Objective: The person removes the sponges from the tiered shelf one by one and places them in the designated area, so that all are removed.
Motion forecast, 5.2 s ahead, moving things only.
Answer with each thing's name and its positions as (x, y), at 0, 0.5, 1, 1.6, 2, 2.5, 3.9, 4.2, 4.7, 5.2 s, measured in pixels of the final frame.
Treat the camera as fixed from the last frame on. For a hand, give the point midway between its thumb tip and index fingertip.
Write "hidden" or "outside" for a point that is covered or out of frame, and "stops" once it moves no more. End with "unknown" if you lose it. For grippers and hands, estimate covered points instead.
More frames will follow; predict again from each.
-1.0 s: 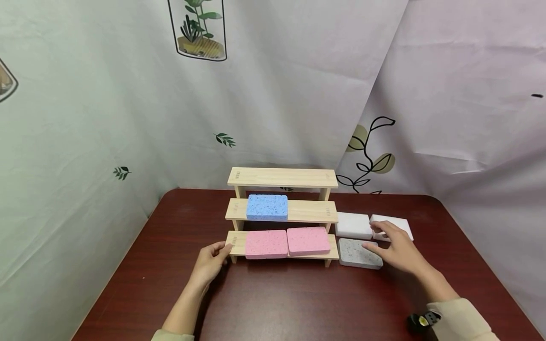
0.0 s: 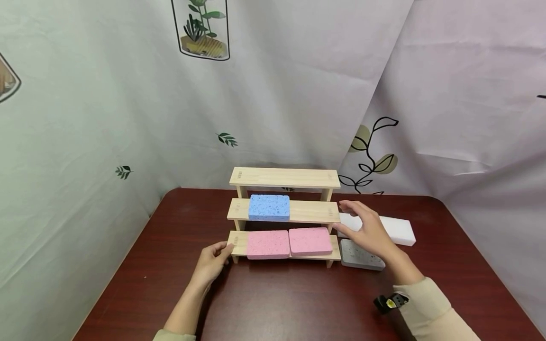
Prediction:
blue sponge: (270, 207) (270, 207) (270, 207) (270, 207) (270, 207) (270, 207) (272, 210) (277, 211) (287, 212) (296, 213)
right hand: (335, 216) (324, 213) (312, 211) (297, 210) (290, 208) (281, 208) (275, 212) (281, 214) (290, 214) (299, 216)

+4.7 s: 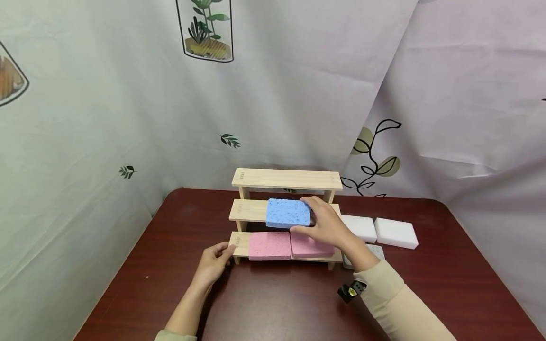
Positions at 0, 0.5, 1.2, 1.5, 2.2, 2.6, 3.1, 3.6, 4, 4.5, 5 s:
blue sponge: (288, 213) (298, 214) (314, 216) (321, 218) (336, 224) (344, 226) (359, 231) (373, 237) (384, 241) (400, 248) (414, 253)
right hand: (292, 216) (301, 217) (318, 220) (325, 221) (339, 226) (348, 230) (364, 236) (379, 241) (390, 248) (407, 253) (421, 259)

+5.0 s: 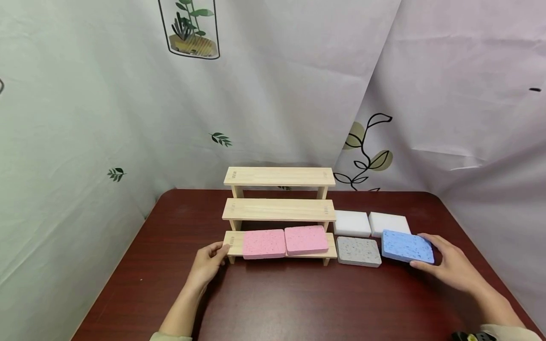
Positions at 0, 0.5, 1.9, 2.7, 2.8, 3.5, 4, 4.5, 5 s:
right hand: (414, 253) (411, 260) (385, 233) (336, 237) (333, 239) (321, 247) (319, 243) (313, 248) (313, 250)

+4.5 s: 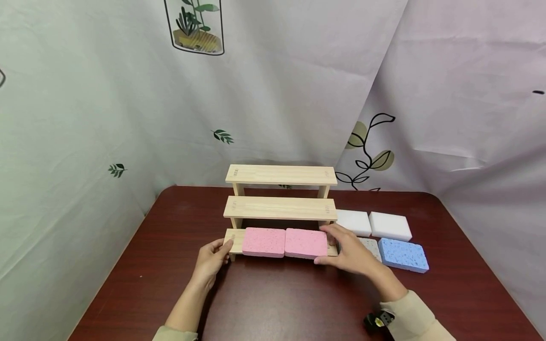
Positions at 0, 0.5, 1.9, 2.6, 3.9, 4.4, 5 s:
pink sponge: (306, 243) (310, 243) (344, 255) (359, 263) (365, 280) stops
right hand: (314, 246) (314, 248) (350, 260) (365, 268) (370, 286) (371, 287) (367, 272)

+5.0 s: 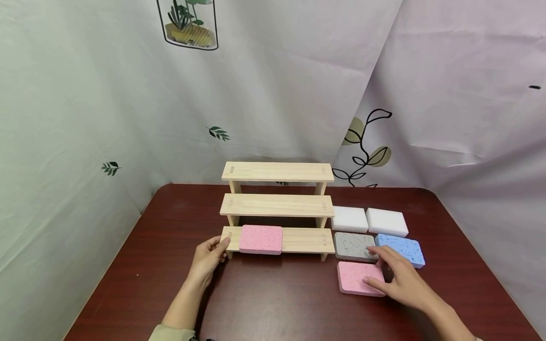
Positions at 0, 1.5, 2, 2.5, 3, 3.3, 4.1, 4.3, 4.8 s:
right hand: (364, 269) (333, 245) (321, 244) (310, 244) (300, 242) (293, 242) (277, 240) (273, 240) (267, 242)

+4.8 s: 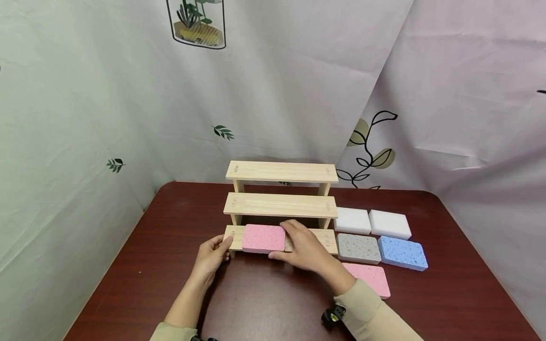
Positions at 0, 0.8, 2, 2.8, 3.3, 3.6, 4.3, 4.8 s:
pink sponge: (264, 239) (269, 239) (294, 241) (316, 247) (329, 250) (337, 252) (355, 258) (367, 263)
right hand: (271, 242) (275, 242) (301, 245) (323, 251) (337, 255) (346, 257) (363, 265) (377, 269)

